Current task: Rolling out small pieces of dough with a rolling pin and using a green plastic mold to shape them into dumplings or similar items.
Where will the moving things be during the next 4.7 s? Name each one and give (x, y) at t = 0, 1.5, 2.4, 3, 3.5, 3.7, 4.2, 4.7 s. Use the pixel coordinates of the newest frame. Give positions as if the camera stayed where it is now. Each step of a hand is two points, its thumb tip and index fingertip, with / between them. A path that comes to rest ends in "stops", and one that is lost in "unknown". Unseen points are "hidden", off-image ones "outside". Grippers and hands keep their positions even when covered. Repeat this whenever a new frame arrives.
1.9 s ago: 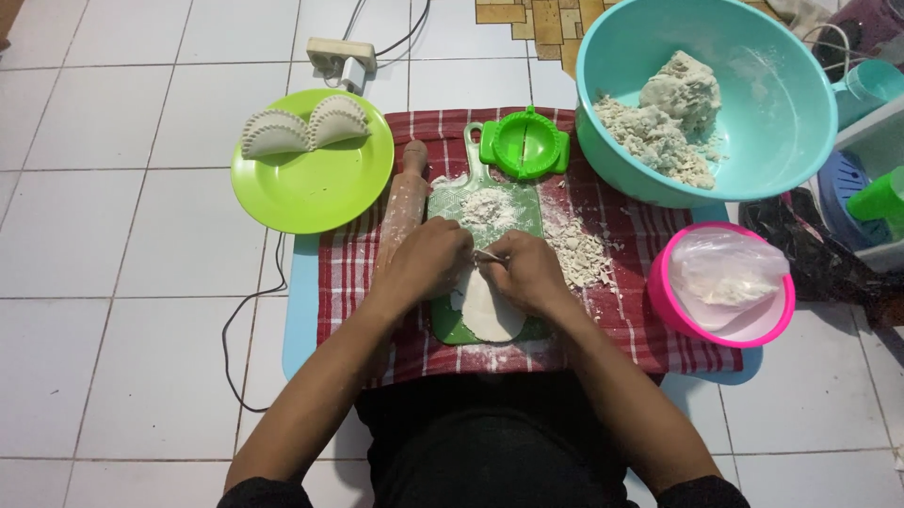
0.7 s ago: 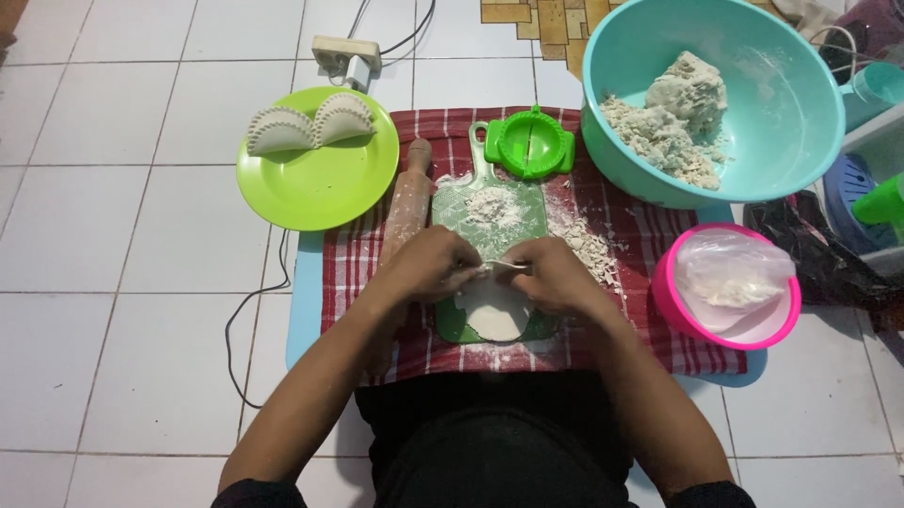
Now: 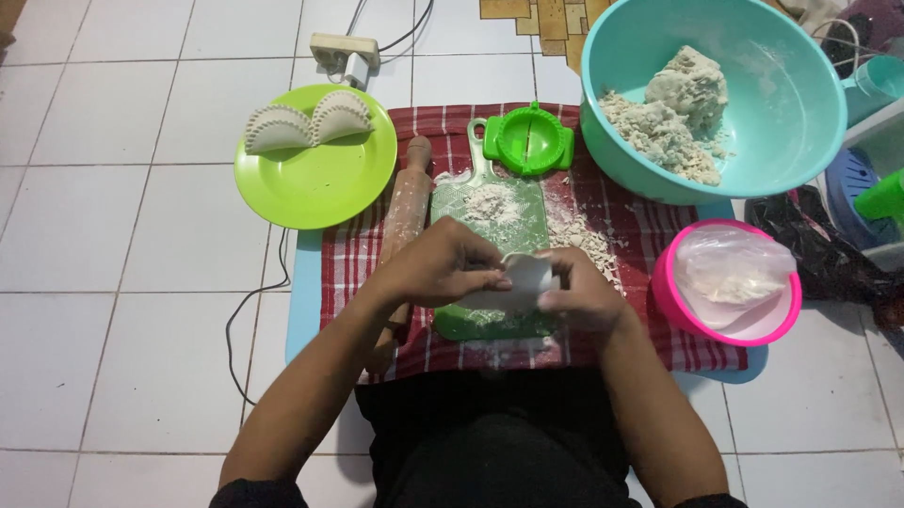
green plastic dumpling mold: (528, 141) (527, 180) (522, 193) (513, 212) (508, 237) (500, 240) (484, 233) (484, 232)
white dumpling dough piece: (514, 284) (632, 180) (511, 198) (513, 228) (511, 223) (503, 226) (485, 216) (486, 216)
left hand: (503, 283)/(510, 283) (508, 154)/(502, 154) (479, 200)/(476, 182) (474, 216)/(477, 197) (476, 224)/(478, 210) (459, 212)/(465, 199) (444, 209)/(441, 193) (447, 210)/(443, 195)
right hand: (530, 315)/(514, 287) (602, 225)/(616, 205) (558, 197)/(577, 195) (567, 195)/(554, 181) (547, 179)/(541, 156) (540, 188)/(539, 162) (502, 273)/(508, 229) (489, 267)/(489, 264)

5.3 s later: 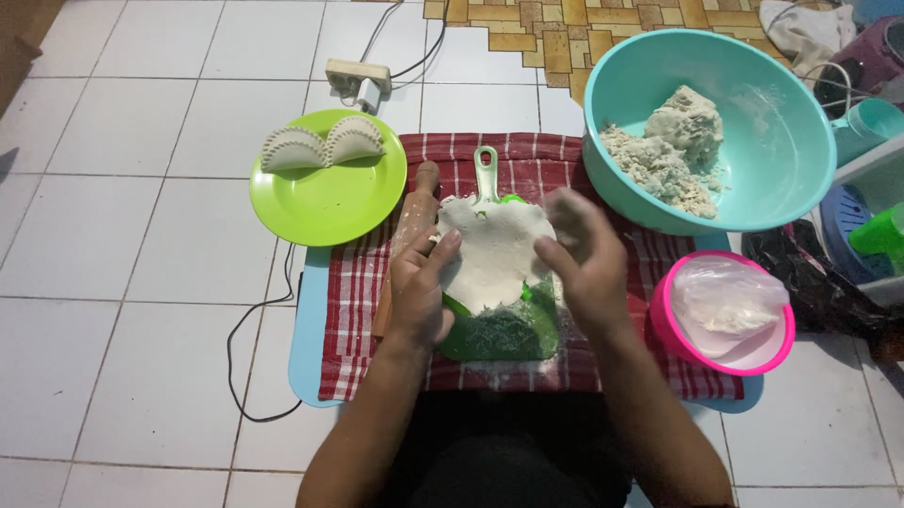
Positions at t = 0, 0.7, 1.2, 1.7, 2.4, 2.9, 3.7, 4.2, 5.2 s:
green plastic dumpling mold: (492, 258) (495, 226) (514, 264) (502, 271) (518, 269) (533, 233) (496, 259) (510, 267) (536, 246)
white dumpling dough piece: (493, 250) (489, 222) (520, 266) (501, 271) (523, 263) (530, 207) (500, 262) (512, 272) (538, 250)
left hand: (448, 239)/(449, 226) (524, 246)/(512, 232) (452, 215)/(508, 234) (432, 214)/(494, 243) (479, 218)/(509, 253) (490, 237)/(505, 211) (526, 281)/(502, 242) (532, 287)/(513, 246) (543, 263)/(540, 232)
right hand: (534, 243)/(547, 204) (509, 272)/(510, 230) (514, 279)/(536, 249) (517, 291)/(529, 264) (513, 303)/(534, 255) (539, 255)/(554, 233) (549, 258)/(540, 274) (554, 254)/(550, 258) (543, 265)/(562, 246)

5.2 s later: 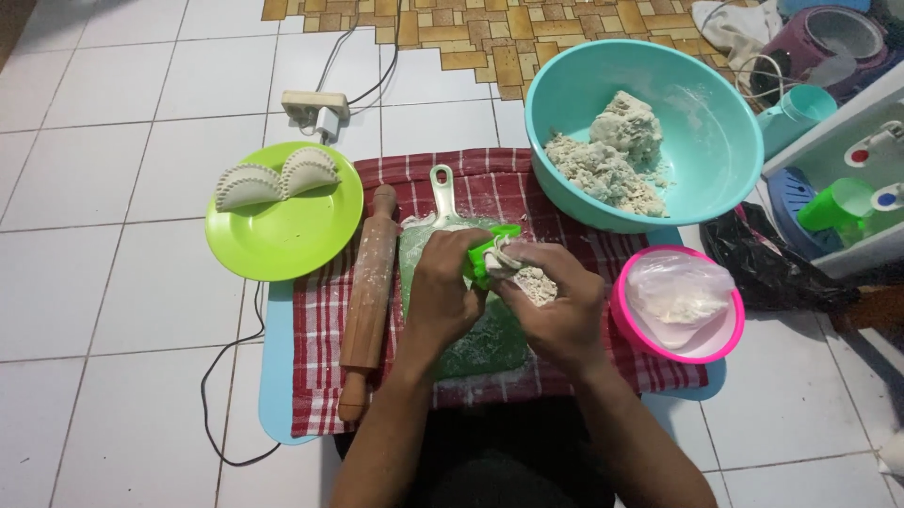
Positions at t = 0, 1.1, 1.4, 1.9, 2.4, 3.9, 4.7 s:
green plastic dumpling mold: (489, 254) (515, 224) (524, 218) (531, 221) (500, 228) (488, 302) (475, 218)
white dumpling dough piece: (492, 258) (511, 222) hidden hidden hidden (476, 279) (493, 235)
small dough trimmings: (501, 262) (548, 213) (580, 194) (617, 173) hidden hidden hidden
left hand: (498, 270)/(491, 240) (532, 234)/(514, 214) (530, 231)/(522, 209) (546, 234)/(530, 208) (523, 247)/(499, 207) (426, 247)/(448, 264) (467, 211)/(475, 226)
right hand: (491, 273)/(506, 253) (544, 213)/(540, 201) (529, 216)/(531, 216) (614, 169)/(604, 160) (511, 257)/(516, 223) (517, 295)/(488, 229) (511, 217)/(488, 222)

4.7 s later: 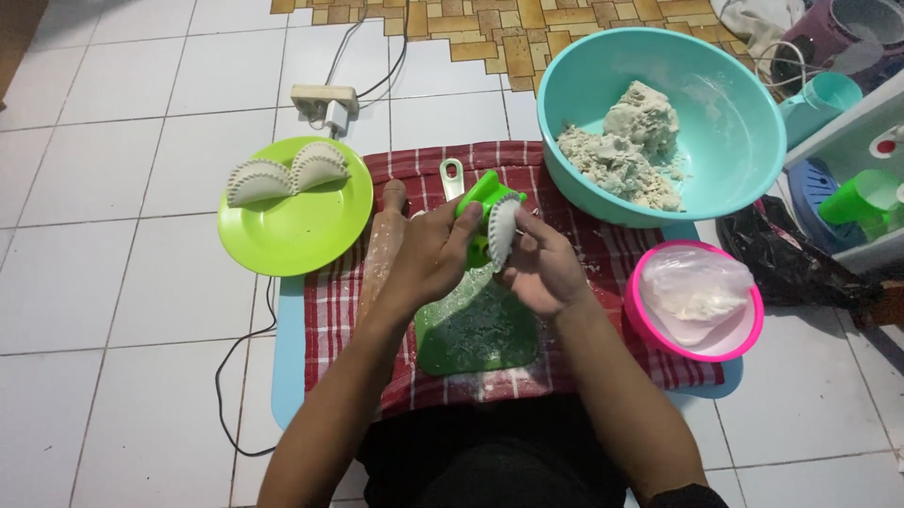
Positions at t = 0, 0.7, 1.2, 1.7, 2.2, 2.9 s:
green plastic dumpling mold: (484, 214) (489, 155) (478, 169) (468, 167) stops
white dumpling dough piece: (503, 231) (553, 244) (507, 191) (309, 155) (264, 195) (263, 196)
left hand: (476, 208)/(484, 222) (466, 133)/(475, 152) (458, 152)/(465, 165) (297, 174)/(306, 190) (241, 207)/(240, 200) (238, 204)/(236, 197)
right hand: (520, 213)/(498, 218) (559, 230)/(537, 225) (520, 170)/(505, 162) (317, 130)/(311, 140) (292, 195)/(291, 189) (293, 188)/(290, 185)

